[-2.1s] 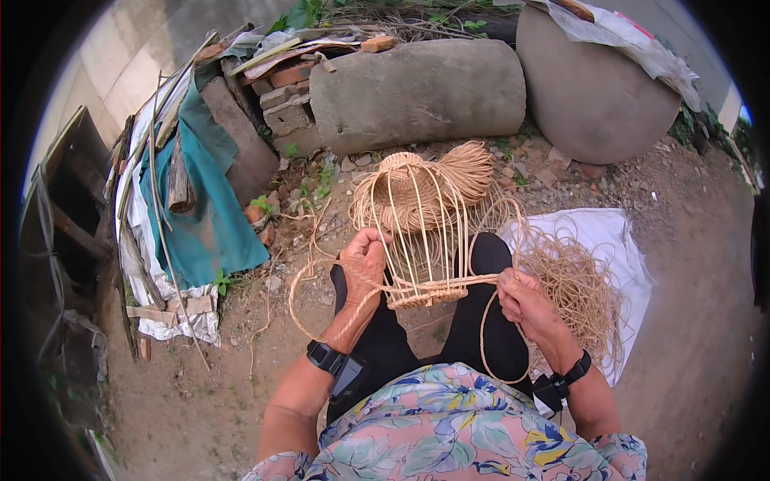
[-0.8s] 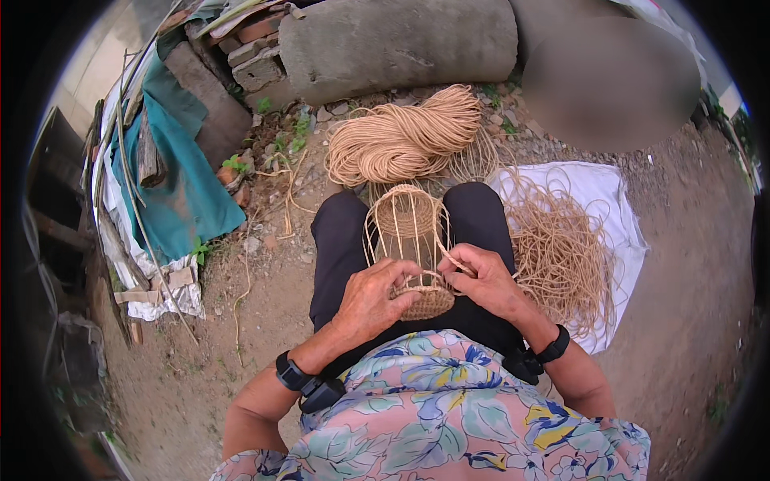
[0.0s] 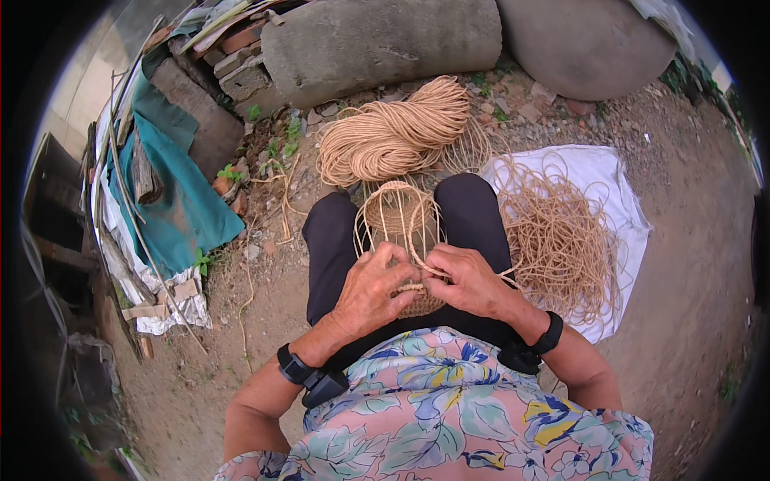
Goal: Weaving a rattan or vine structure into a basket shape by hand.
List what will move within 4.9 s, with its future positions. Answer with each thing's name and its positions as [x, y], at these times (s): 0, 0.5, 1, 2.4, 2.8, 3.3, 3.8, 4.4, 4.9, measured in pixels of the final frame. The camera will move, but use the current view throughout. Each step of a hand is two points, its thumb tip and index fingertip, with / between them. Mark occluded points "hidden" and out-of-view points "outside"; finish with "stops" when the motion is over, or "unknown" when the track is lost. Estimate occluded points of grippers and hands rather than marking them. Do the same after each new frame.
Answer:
ribbed woven basket frame: [399, 244] [406, 269] [405, 270] [408, 264] [408, 263] [411, 266] [411, 266] [409, 264] [403, 263]
tan weaving cord: [421, 263] [425, 249] [426, 261] [435, 255] [431, 265] [430, 235] [435, 257] [442, 261] [437, 281]
left hand: [412, 297]/[414, 275] [410, 275]/[413, 255] [411, 274]/[413, 254] [415, 271]/[406, 262] [413, 275]/[415, 266] [409, 282]/[415, 270] [413, 289]/[416, 275] [415, 296]/[410, 273] [410, 311]/[404, 294]
right hand: [431, 281]/[434, 276] [433, 272]/[425, 251] [439, 269]/[437, 264] [434, 268]/[440, 262] [434, 276]/[440, 267] [428, 252]/[422, 251] [433, 274]/[431, 277] [441, 281]/[439, 280] [437, 306]/[444, 299]

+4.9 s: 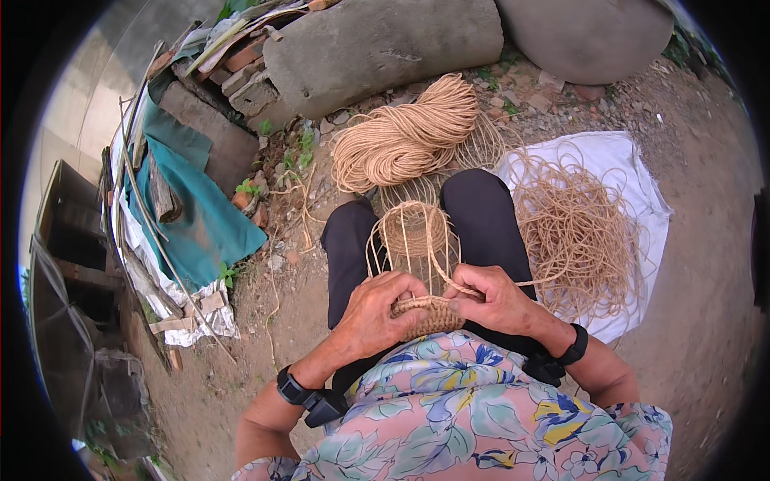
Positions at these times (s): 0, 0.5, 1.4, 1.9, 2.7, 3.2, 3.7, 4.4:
ribbed woven basket frame: [415, 267] [413, 269] [413, 269] [413, 270] [414, 249] [415, 258] [416, 258] [418, 230]
tan weaving cord: [450, 283] [447, 284] [449, 285] [448, 289] [456, 260] [519, 270] [519, 263] [513, 226]
left hand: [425, 314]/[418, 297] [421, 309]/[414, 300] [427, 311]/[425, 301] [417, 270]/[426, 269] [417, 289]/[409, 272] [380, 273]/[392, 254] [420, 277]/[434, 263] [383, 247]/[380, 234]
right hand: [451, 308]/[457, 300] [450, 305]/[455, 301] [454, 306]/[465, 300] [455, 311]/[466, 305] [469, 262]/[476, 266] [525, 290]/[534, 298] [525, 281]/[533, 292] [616, 190]/[620, 205]

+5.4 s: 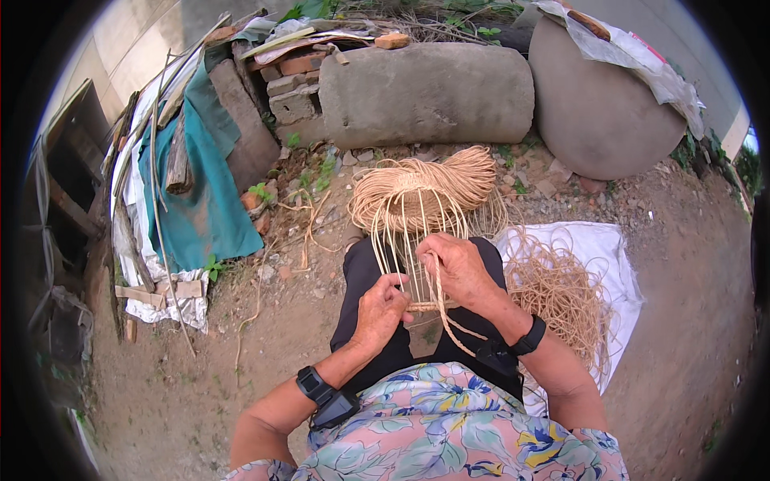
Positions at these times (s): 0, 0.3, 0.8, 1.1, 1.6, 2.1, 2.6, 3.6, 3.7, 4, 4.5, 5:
ribbed woven basket frame: [419, 247] [415, 246] [420, 247] [416, 247] [414, 248] [420, 248] [417, 251] [421, 268] [420, 268] [427, 261] stops
tan weaving cord: [442, 307] [415, 307] [453, 287] [431, 252] [427, 252] [483, 299] [460, 298] [490, 323] [490, 322] [486, 316] [484, 310] [489, 251]
left hand: [405, 296]/[406, 283] [407, 296]/[407, 283] [404, 296]/[402, 284] [402, 296]/[400, 287] [395, 292]/[395, 287] [406, 296]/[403, 294] [396, 293]/[395, 293] [391, 302]/[380, 285] [392, 303]/[381, 285] [425, 314]/[428, 297] [435, 320]/[438, 302] [424, 312]/[420, 295]
right hand: [423, 258]/[423, 255] [424, 260]/[427, 257] [483, 282]/[489, 282] [444, 261]/[450, 260] [445, 261]/[452, 251] [593, 285]/[593, 286] [490, 296]/[495, 309] [592, 325]/[595, 330] [591, 323]/[593, 328] [568, 287]/[563, 292] [473, 266]/[468, 270] [457, 269]/[455, 258]

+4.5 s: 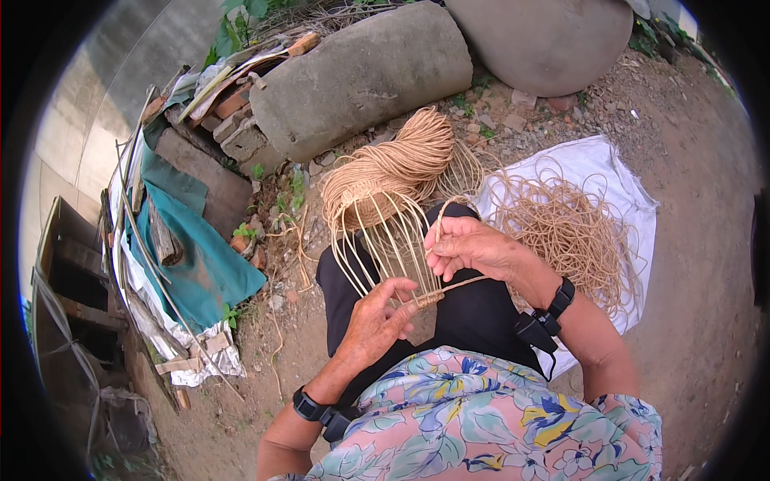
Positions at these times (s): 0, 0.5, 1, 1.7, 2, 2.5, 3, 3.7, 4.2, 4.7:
ribbed woven basket frame: [384, 250] [384, 247] [381, 249] [389, 263] [394, 262] [390, 263] [392, 262] [385, 267] stops
tan weaving cord: [461, 281] [448, 217] [446, 303] [457, 301] [450, 312] [478, 263] [467, 272] [509, 298] [527, 246] [457, 280]
left hand: [412, 307]/[412, 288] [395, 303]/[390, 286] [371, 299]/[369, 287] [359, 297]/[362, 292] [362, 297]/[366, 293] [362, 296]/[365, 294] [361, 295]/[365, 291] [354, 299]/[357, 293] [355, 298]/[364, 298] [349, 297]/[358, 300]
right hand: [433, 240]/[431, 245] [420, 248]/[416, 237] [423, 250]/[426, 242] [431, 240]/[430, 236] [414, 253]/[423, 258] [593, 219]/[599, 211] [514, 270]/[520, 282] [589, 296]/[595, 295] [633, 117]/[643, 97] [567, 275]/[568, 274]

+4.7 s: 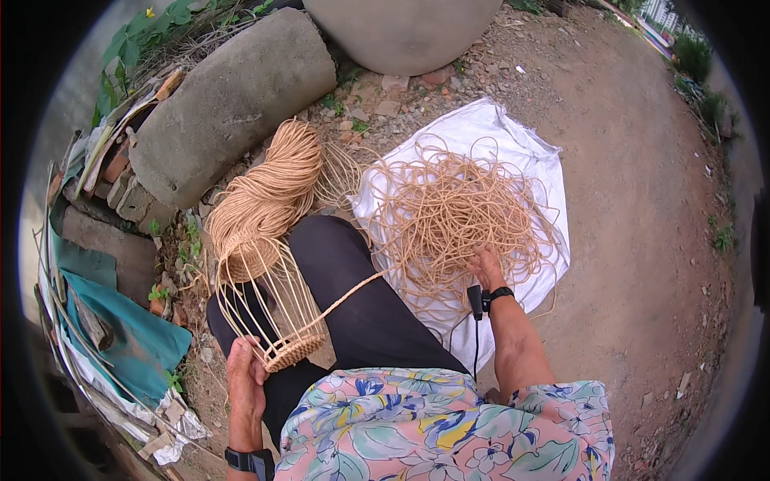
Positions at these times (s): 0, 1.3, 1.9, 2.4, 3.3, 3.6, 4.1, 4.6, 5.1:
ribbed woven basket frame: [269, 302] [248, 315] [265, 302] [278, 318] [275, 321] [267, 325] [264, 327] [266, 325] [258, 331]
tan weaving cord: [361, 284] [321, 318] [326, 304] [295, 260] [314, 266] [305, 268] [290, 281] [286, 284] [268, 287]
left hand: [243, 342]/[254, 342] [247, 340]/[273, 349] [305, 313]/[305, 307] [286, 318]/[271, 321] [299, 330]/[313, 318] [284, 318]/[295, 305] [267, 342]/[266, 320] [273, 348]/[278, 327] [255, 352]/[256, 344]
right hand: [473, 247]/[475, 245] [416, 242]/[398, 216] [332, 313]/[335, 317] [292, 289]/[288, 301] [332, 327]/[335, 326] [311, 308]/[311, 302] [314, 331]/[315, 326] [308, 333]/[312, 331] [296, 317]/[295, 310]

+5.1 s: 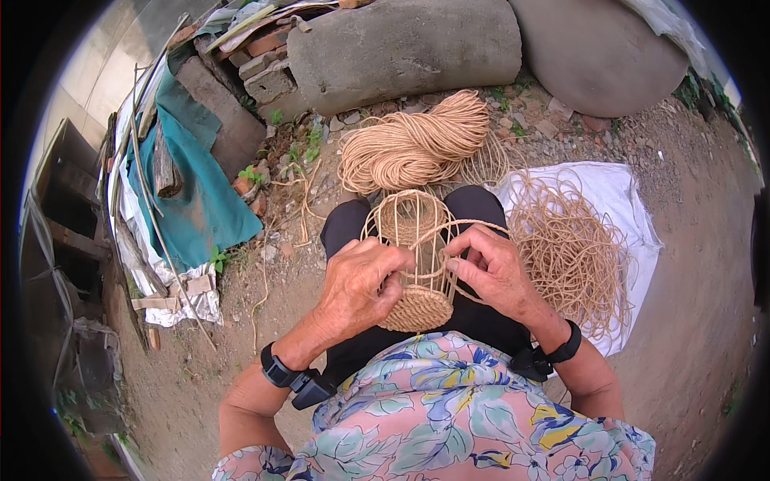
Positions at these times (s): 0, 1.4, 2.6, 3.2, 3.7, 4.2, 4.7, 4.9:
tan weaving cord: [446, 225] [437, 260] [440, 276] [413, 289] [409, 284] [419, 287] stops
left hand: [390, 276]/[404, 269] [408, 300]/[412, 312] [427, 268]/[434, 294] [409, 268]/[421, 284] [404, 294]/[407, 295] [409, 296]/[415, 300] [406, 288]/[418, 288] [411, 290]/[414, 291]
right hand: [453, 265]/[456, 258] [455, 281]/[449, 278] [455, 285]/[460, 278] [399, 284]/[403, 277] [421, 293]/[415, 287] [439, 287]/[433, 284] [425, 296]/[425, 291] [427, 294]/[428, 290]

